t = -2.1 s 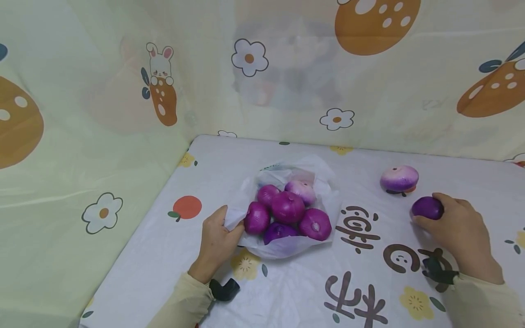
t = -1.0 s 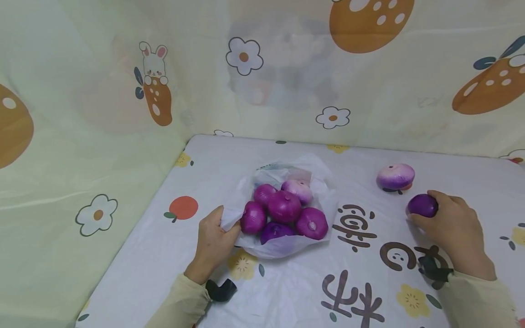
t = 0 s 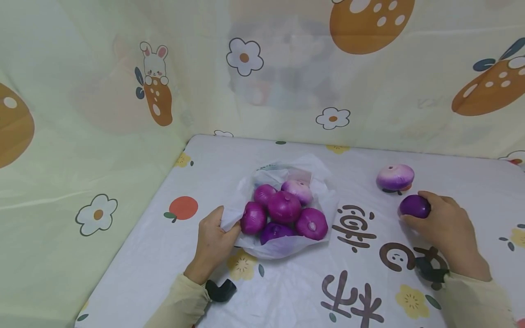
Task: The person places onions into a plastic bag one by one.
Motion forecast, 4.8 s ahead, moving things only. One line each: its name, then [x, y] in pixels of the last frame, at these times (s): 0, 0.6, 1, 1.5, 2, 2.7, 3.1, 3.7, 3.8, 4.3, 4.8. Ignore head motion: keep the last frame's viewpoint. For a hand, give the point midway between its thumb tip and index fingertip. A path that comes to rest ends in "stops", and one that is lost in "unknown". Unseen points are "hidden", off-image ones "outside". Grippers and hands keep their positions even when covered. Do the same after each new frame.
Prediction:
dark purple onion: [415, 207] [394, 197] [376, 186] [343, 173] [313, 166] [289, 167] [285, 168] stops
right hand: [417, 205] [395, 195] [375, 184] [344, 171] [315, 165] [293, 166] [289, 167] [287, 164] [288, 164] [290, 167] [306, 163]

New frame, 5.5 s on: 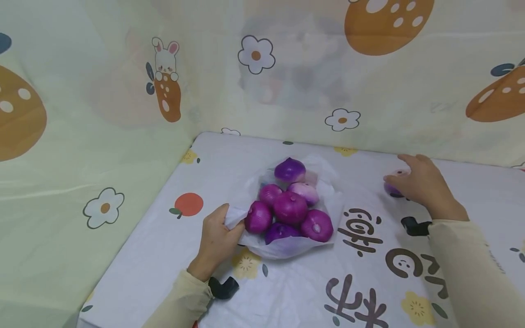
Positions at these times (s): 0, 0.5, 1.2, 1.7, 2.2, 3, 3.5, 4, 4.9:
white and purple onion: [398, 184] [400, 182] [402, 182] [403, 183] [402, 180] [387, 172] [369, 170] [343, 166] [291, 170]
right hand: [397, 167] [402, 177] [401, 177] [404, 177] [402, 174] [384, 168] [367, 168] [341, 167] [294, 171]

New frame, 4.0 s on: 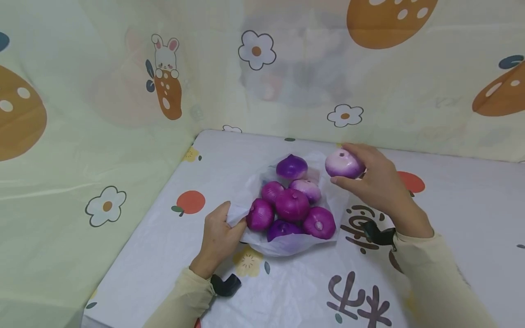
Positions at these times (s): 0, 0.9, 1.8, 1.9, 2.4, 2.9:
white and purple onion: [345, 164] [293, 168] [278, 175] stops
right hand: [344, 164] [295, 168] [283, 174] stops

